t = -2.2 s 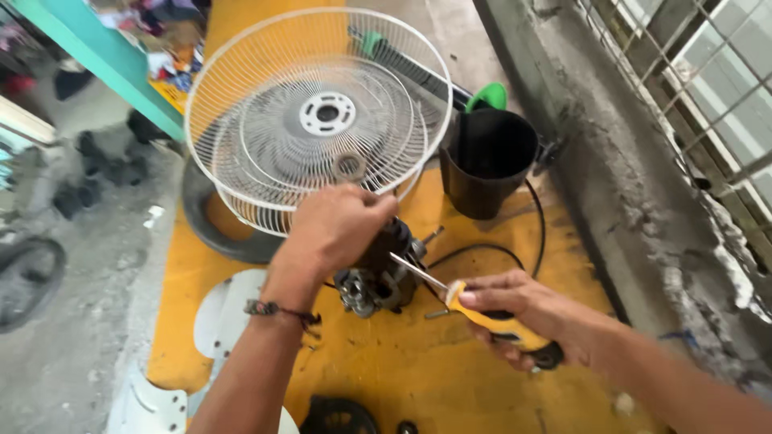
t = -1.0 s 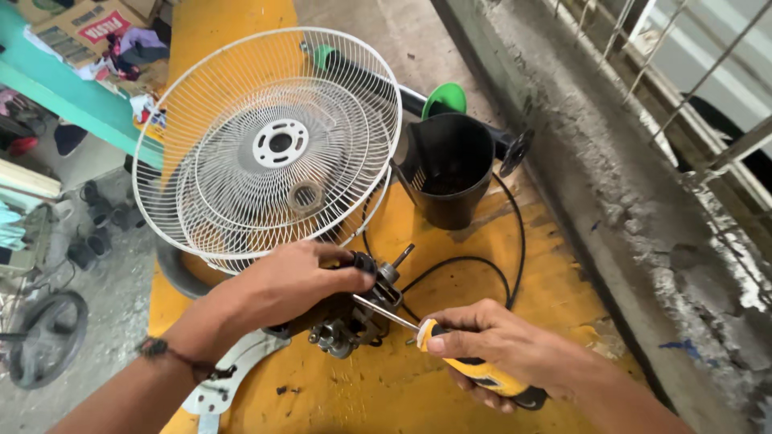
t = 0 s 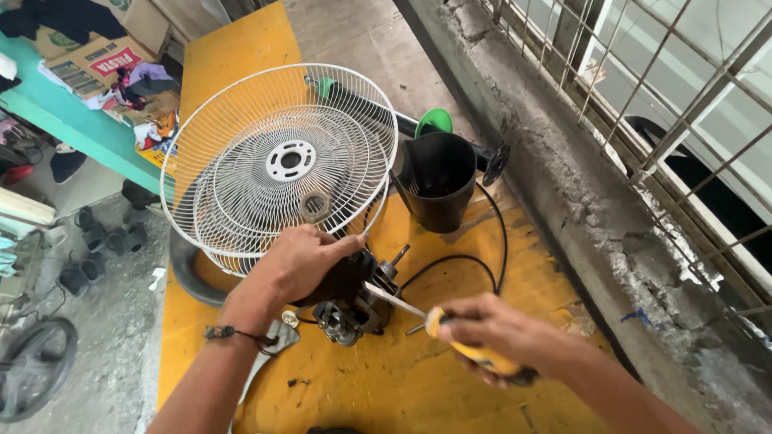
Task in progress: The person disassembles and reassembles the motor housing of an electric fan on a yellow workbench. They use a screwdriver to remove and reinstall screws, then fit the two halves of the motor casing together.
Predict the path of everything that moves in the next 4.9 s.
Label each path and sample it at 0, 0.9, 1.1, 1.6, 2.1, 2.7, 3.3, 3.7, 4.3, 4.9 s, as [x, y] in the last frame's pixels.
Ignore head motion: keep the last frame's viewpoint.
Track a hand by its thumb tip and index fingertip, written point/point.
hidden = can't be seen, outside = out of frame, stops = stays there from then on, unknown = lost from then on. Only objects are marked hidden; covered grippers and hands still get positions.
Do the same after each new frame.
yellow and black screwdriver: [456, 335] [459, 409] stops
metal fan motor: [355, 309] [334, 321] [336, 326] [330, 324] [336, 318] [341, 303] [342, 301] [322, 313] [332, 307] [343, 302]
black plastic fan neck housing: [338, 280] [337, 292] [342, 292] [381, 289] [411, 245] [432, 225] [433, 225] [380, 258] [303, 300] [287, 277]
left hand: [359, 240]/[334, 268] [346, 221]/[347, 239] [328, 212]/[352, 202] [332, 314]/[336, 298] [347, 299]/[340, 277] [366, 295]/[354, 270] [367, 295]/[354, 270] [373, 316]/[338, 276] [324, 306]/[288, 287] [305, 277]/[300, 275]
right hand: [447, 338]/[440, 334] [349, 313]/[346, 284] [353, 291]/[362, 281] [417, 271]/[404, 266] [423, 218]/[409, 216] [448, 197]/[429, 201] [450, 196]/[428, 202] [409, 226]/[399, 228] [303, 286]/[317, 271] [425, 328]/[415, 312]

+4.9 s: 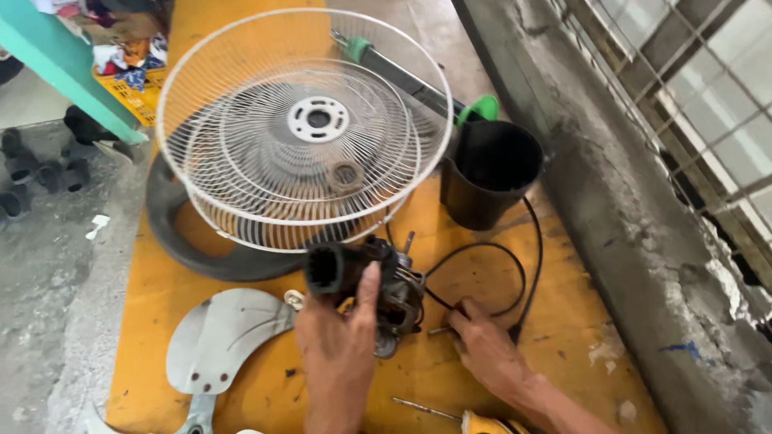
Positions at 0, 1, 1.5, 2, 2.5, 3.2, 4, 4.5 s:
yellow and black screwdriver: [475, 423] [475, 423] [475, 423] [475, 423] [475, 423] [484, 394] [506, 329] [508, 328]
black plastic fan neck housing: [345, 268] [351, 253] stops
long metal screw: [439, 330] [402, 265] [393, 266] [389, 268] [399, 262] [400, 269] [400, 276] [400, 277]
left hand: [372, 272]/[357, 267] [369, 267]/[354, 256] [377, 274]/[357, 260] [387, 284]/[322, 256] [393, 282]/[388, 261] stops
right hand: [457, 340]/[448, 322] [414, 279]/[423, 270] [403, 267]/[410, 268] [398, 268]/[400, 279] [396, 262]/[397, 272] [507, 414]/[506, 377] [516, 364]/[508, 307] [521, 362]/[511, 306]

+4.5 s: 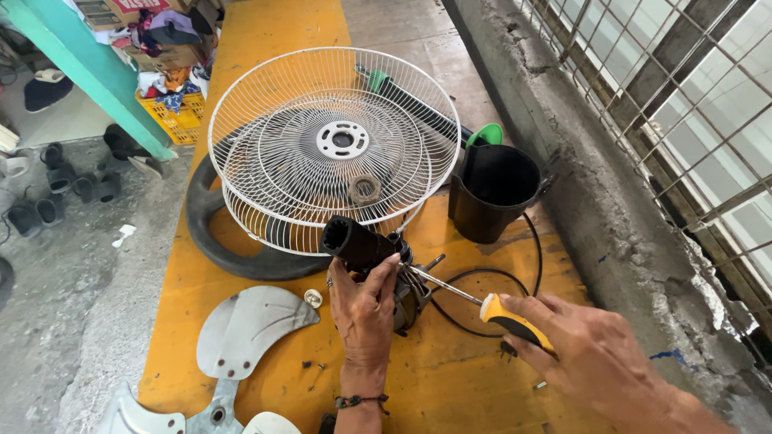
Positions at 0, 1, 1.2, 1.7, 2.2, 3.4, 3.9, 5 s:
left hand: [396, 268]/[392, 253] [395, 267]/[390, 256] [394, 266]/[392, 256] [395, 266]/[394, 257] [394, 267]/[393, 257] [392, 266]/[391, 257] [377, 278]/[325, 246] [381, 229]/[361, 234]
right hand: [510, 343]/[502, 293] [511, 322]/[514, 308] [516, 332]/[515, 296] [517, 334]/[512, 296] [510, 347]/[487, 301] [507, 306]/[493, 299] [506, 348]/[501, 290] [514, 351]/[495, 298]

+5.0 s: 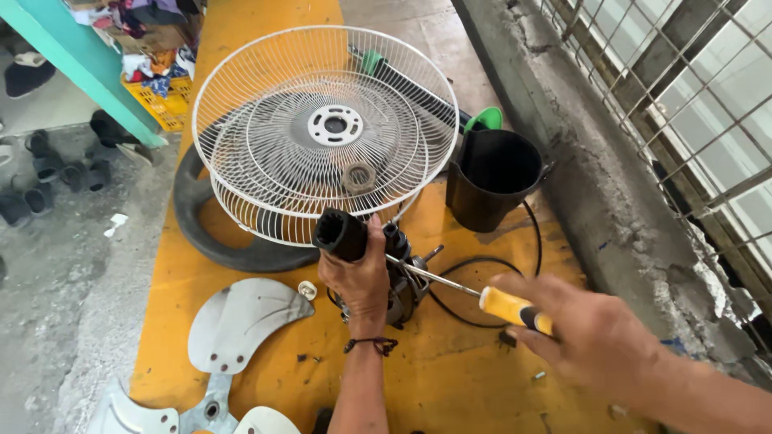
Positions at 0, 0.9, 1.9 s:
right hand: [515, 344]/[496, 290] [508, 325]/[489, 280] [518, 299]/[513, 293]

